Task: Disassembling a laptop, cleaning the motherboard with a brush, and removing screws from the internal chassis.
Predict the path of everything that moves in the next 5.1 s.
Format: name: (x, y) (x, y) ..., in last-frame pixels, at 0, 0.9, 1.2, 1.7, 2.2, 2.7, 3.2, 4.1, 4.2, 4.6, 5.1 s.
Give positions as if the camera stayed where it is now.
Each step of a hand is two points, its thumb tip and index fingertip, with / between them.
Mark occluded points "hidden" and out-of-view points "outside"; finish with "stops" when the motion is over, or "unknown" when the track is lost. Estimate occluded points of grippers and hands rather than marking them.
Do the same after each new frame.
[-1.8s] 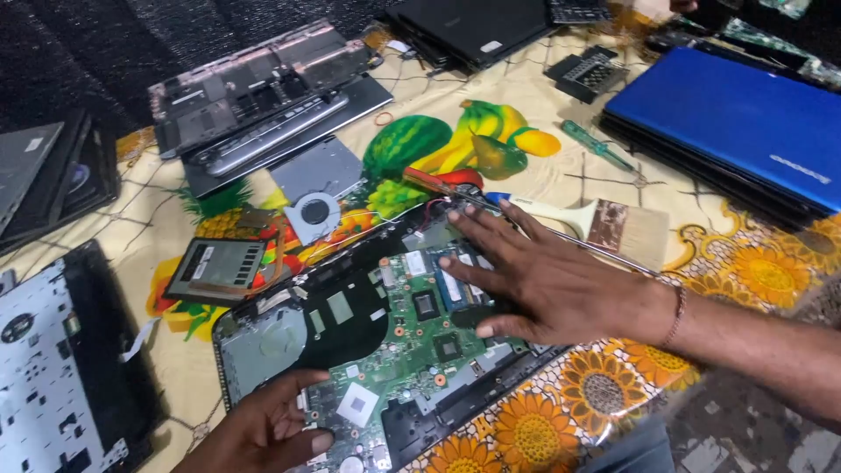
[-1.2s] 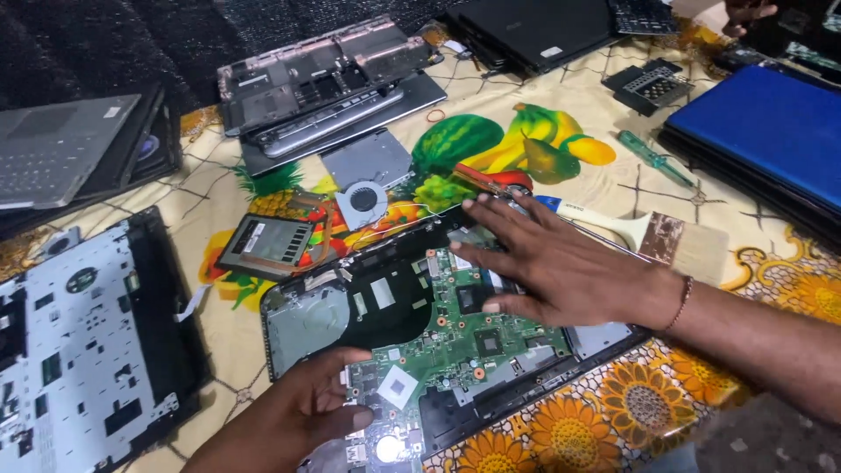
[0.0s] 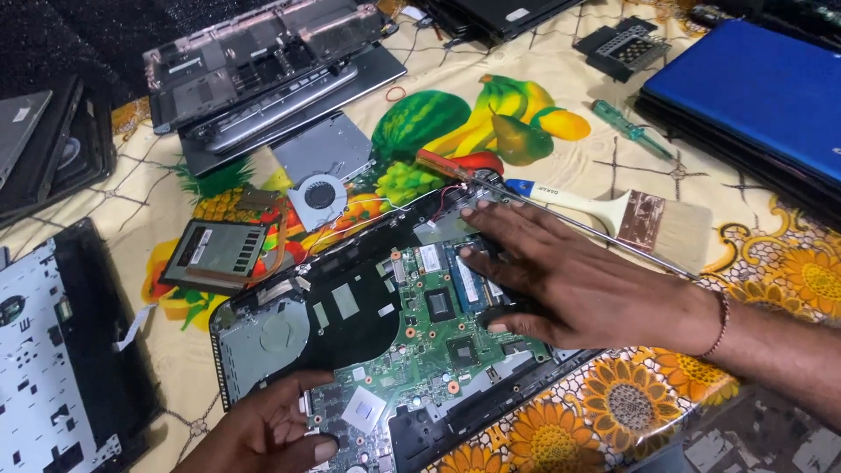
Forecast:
green laptop motherboard: (430, 342) (428, 342) (427, 342) (428, 343) (427, 343) (428, 342) (428, 339) (370, 275) (369, 270) (381, 289) (412, 312)
paintbrush with cream and blue handle: (614, 214) (614, 214) (614, 214) (614, 214) (614, 214) (614, 214) (614, 214) (604, 208) (595, 207) (608, 155) (754, 250)
left hand: (333, 440)/(339, 381) (336, 438)/(332, 383) (331, 444)/(331, 382) (334, 442)/(335, 382) (331, 440)/(336, 383) (331, 441)/(335, 381) (331, 439)/(338, 380) (256, 374)/(265, 323) (256, 374)/(265, 322) (263, 372)/(271, 327) (285, 391)/(297, 353)
right hand: (495, 332)/(465, 255) (502, 346)/(495, 315) (507, 322)/(486, 259) (510, 335)/(492, 290) (526, 339)/(505, 298) (551, 429)/(508, 349) (550, 423)/(540, 328) (604, 221)/(593, 200) (586, 226)/(580, 201) (626, 188)/(619, 163) (792, 278)/(779, 240)

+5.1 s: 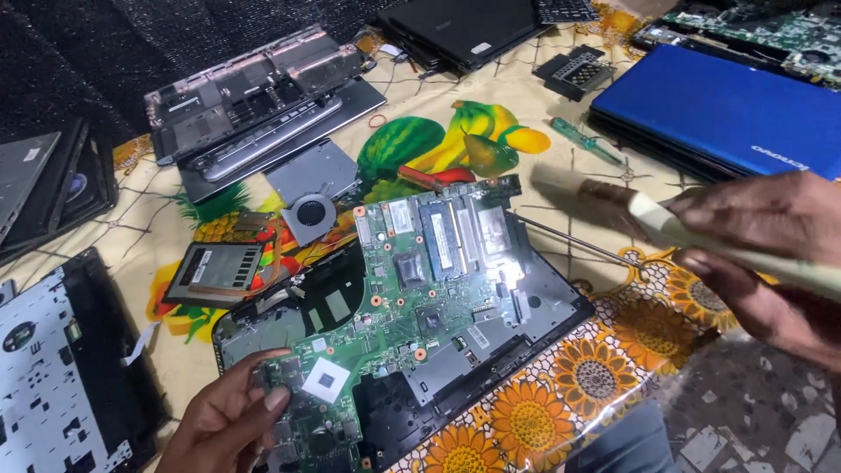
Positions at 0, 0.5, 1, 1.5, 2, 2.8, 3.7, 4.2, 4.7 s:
green laptop motherboard: (398, 311) (449, 346) (451, 347) (452, 344) (451, 344) (453, 339) (456, 343) (445, 356) (445, 361)
paintbrush with cream and blue handle: (664, 226) (647, 271) (632, 319) (599, 322) (616, 413) (646, 297) (521, 374) outside outside
left hand: (282, 387)/(293, 354) (333, 409)/(344, 377) (345, 395)/(357, 370) (351, 400)/(349, 356) (355, 406)/(358, 369) (355, 401)/(362, 370) (352, 413)/(367, 372) (336, 458)/(353, 370) (324, 464)/(352, 368)
right hand: (697, 247)/(687, 218) (672, 321)/(642, 282) (673, 375)/(673, 367) (638, 380)/(614, 364) (634, 425)/(589, 396) (681, 386)/(661, 320) outside/(512, 426) outside outside

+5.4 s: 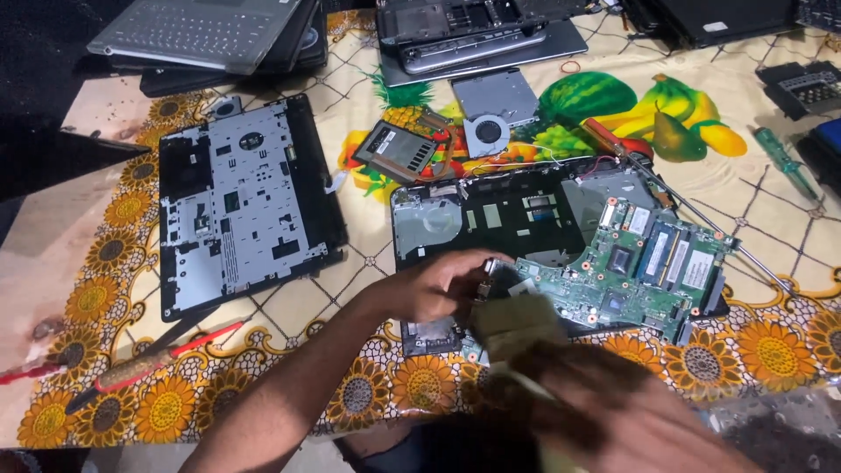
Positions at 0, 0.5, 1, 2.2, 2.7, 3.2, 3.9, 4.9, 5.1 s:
green laptop motherboard: (594, 289) (599, 283) (598, 286) (580, 285) (581, 287) (588, 288) (627, 314) (585, 282) (570, 278)
paintbrush with cream and blue handle: (532, 381) (481, 443) outside (676, 337) (736, 392) outside outside (793, 314) outside
left hand: (475, 309)/(514, 270) (476, 311)/(510, 264) (484, 317)/(510, 266) (483, 312)/(499, 261) (481, 310)/(496, 263) (477, 308)/(492, 264) (464, 287)/(499, 249) (482, 280)/(434, 277) (481, 277)/(434, 277)
right hand: (540, 442)/(512, 385) (472, 416)/(465, 385) outside (691, 371)/(661, 342) (754, 444)/(736, 395) outside (817, 406)/(809, 367) (730, 299)/(716, 298) outside/(832, 289)

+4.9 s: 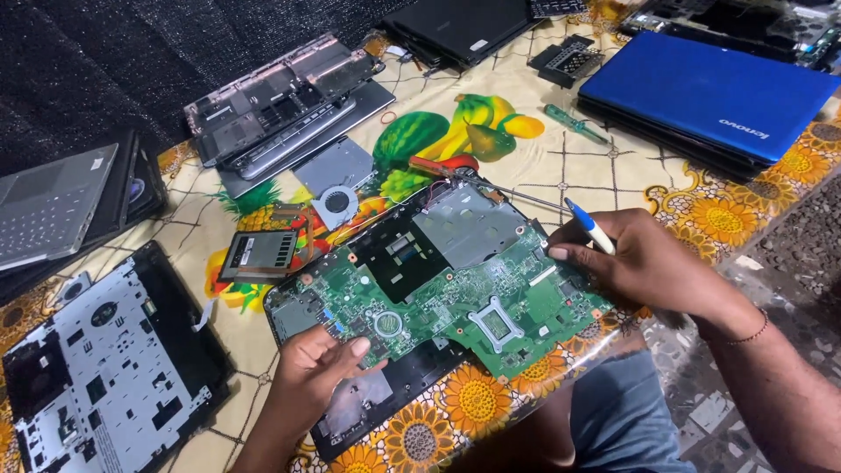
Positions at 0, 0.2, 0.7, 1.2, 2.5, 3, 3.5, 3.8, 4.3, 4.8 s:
green laptop motherboard: (449, 302) (443, 302) (439, 302) (435, 301) (437, 303) (443, 298) (434, 300) (419, 298) (430, 290) (433, 292)
paintbrush with cream and blue handle: (608, 250) (666, 231) (663, 280) (547, 406) (550, 314) (497, 328) (468, 359) (400, 333) (432, 373) (518, 342)
left hand: (364, 345)/(317, 366) (363, 342)/(318, 366) (362, 342)/(322, 370) (357, 341)/(315, 374) (360, 343)/(327, 370) (361, 339)/(324, 367) (360, 343)/(357, 346) (367, 371)/(365, 317) (367, 370)/(364, 332) (362, 363)/(356, 335)
right hand: (562, 260)/(557, 263) (642, 212)/(621, 218) (648, 297)/(648, 259) (585, 462)/(547, 403) (557, 354)/(546, 307) (488, 379)/(479, 347) (507, 442)/(463, 371) (422, 386)/(368, 331) (494, 461)/(421, 392) (559, 388)/(506, 345)

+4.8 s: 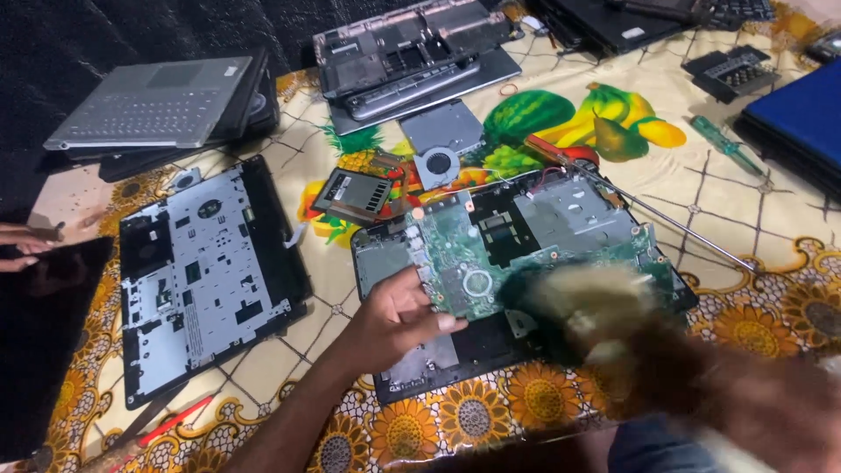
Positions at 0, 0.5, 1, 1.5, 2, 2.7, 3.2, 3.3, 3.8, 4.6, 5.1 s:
green laptop motherboard: (539, 276) (469, 226) (378, 164) (358, 169) (360, 178) (376, 175) (371, 175) (371, 173) (374, 144) (412, 152) (406, 146)
paintbrush with cream and blue handle: (618, 355) (744, 214) (741, 224) (754, 220) (748, 222) (755, 227) (752, 224) (752, 224) (748, 222) (758, 224) (756, 224)
left hand: (449, 322)/(446, 294) (375, 258)/(351, 238) (324, 235)/(313, 246) (323, 226)/(314, 215) (334, 220)/(323, 201) (341, 223)/(348, 226) (340, 216)/(338, 229) (341, 216)/(339, 226) (319, 191)/(322, 203) (351, 179)/(354, 183) (344, 162)/(342, 156)
right hand: (654, 415)/(603, 353) (737, 231)/(725, 203) (736, 264)/(723, 219) (758, 260)/(740, 222) (759, 249)/(734, 231) (753, 239)/(733, 223) (746, 244)/(728, 228) (745, 243)/(729, 228) (740, 241)/(723, 226) (742, 249)/(727, 230) (745, 250)/(728, 228)

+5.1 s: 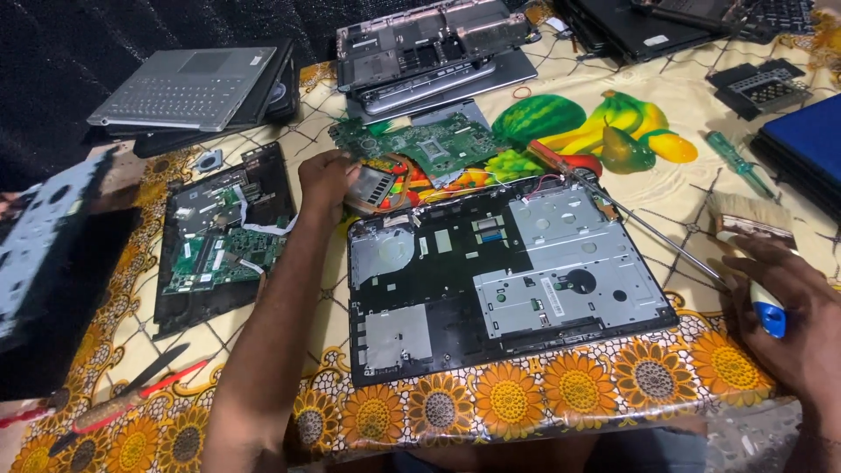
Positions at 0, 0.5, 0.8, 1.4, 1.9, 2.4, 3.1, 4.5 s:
paintbrush with cream and blue handle: (754, 254) (751, 254) (750, 254) (751, 256) (760, 254) (813, 244) outside (831, 244)
long screwdriver with red handle: (620, 208) (620, 208) (620, 208) (620, 208) (620, 208) (620, 208) (652, 180) (676, 172)
left hand: (351, 157)/(350, 151) (367, 180)/(374, 170) (420, 201)/(421, 198) (422, 196)/(421, 200) (417, 190)/(418, 187) (557, 173)/(571, 172) (573, 149)/(568, 149) (538, 170)/(545, 179)
right hand: (740, 279)/(725, 255) (729, 280)/(716, 258) (726, 279)/(715, 258) (727, 280)/(716, 262) (727, 288)/(714, 260) (759, 290)/(762, 247) (814, 279)/(816, 254) (785, 294)/(791, 249)

